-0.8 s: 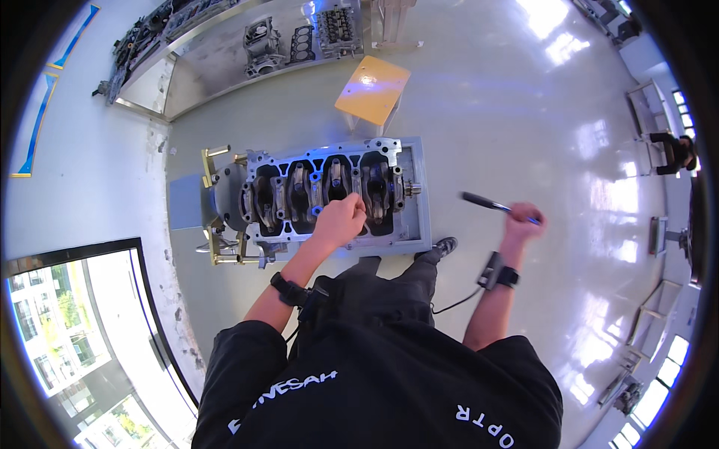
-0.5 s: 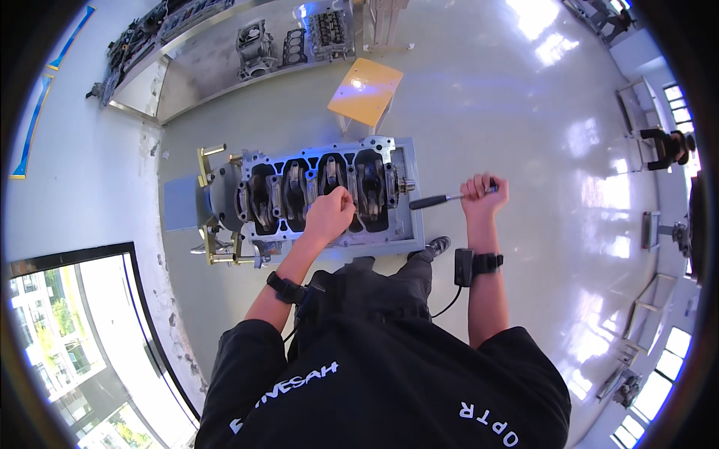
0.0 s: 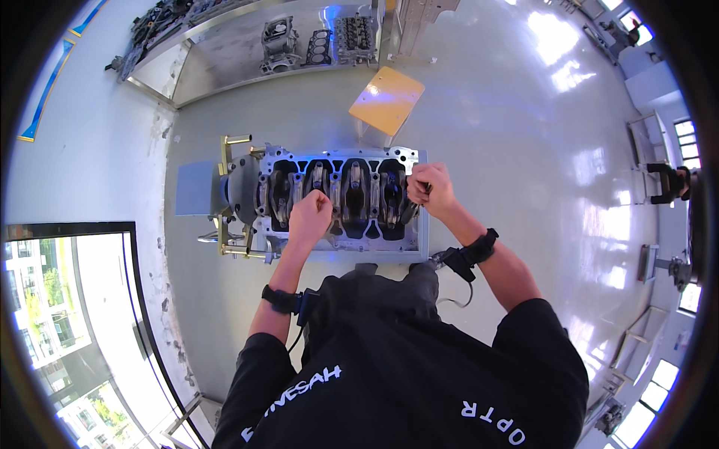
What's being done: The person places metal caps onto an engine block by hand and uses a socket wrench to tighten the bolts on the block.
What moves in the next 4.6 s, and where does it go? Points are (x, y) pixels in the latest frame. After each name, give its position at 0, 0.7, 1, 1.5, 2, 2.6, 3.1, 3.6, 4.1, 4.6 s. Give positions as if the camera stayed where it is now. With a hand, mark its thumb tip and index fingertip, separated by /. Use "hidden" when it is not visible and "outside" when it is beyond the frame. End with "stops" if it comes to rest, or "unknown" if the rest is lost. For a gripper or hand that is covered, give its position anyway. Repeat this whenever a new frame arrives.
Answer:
socket wrench with black handle: (419, 191) (456, 197) (412, 160) (495, 196) (421, 160) (486, 199) (413, 178) (497, 207) (393, 157) (456, 179)
left hand: (331, 201)/(329, 202) (358, 199)/(356, 199) (346, 198)/(345, 199) (343, 199)/(342, 200) (329, 204)/(328, 204) (327, 204)/(326, 204) (333, 202)/(331, 203) (331, 205)/(329, 205) (327, 210)/(326, 210) (318, 213)/(317, 214)
right hand: (407, 174)/(419, 190) (500, 180)/(493, 191) (463, 125)/(459, 146) (532, 176)/(525, 190) (455, 139)/(452, 157) (523, 174)/(516, 187) (454, 144)/(451, 162) (534, 193)/(527, 205) (434, 125)/(436, 144) (467, 140)/(473, 157)

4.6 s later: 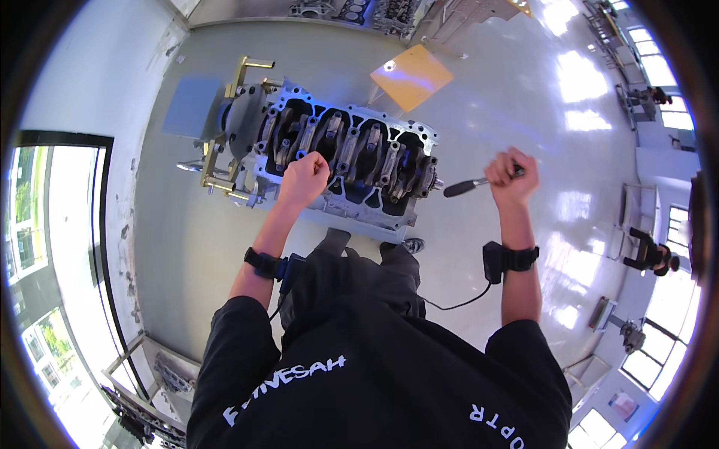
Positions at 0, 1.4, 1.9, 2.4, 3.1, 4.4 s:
socket wrench with black handle: (483, 181) (481, 181) (464, 187) (443, 199) hidden (430, 157)
left hand: (324, 167)/(322, 168) (332, 155)/(330, 156) (331, 160)/(329, 161) (329, 156)/(329, 156) (422, 200)/(403, 195) (428, 198)/(414, 203)
right hand: (508, 149)/(506, 167) (512, 163)/(509, 179) (515, 182)/(505, 192) (445, 189)/(451, 201) (419, 160)/(425, 154) (427, 157)/(435, 156)

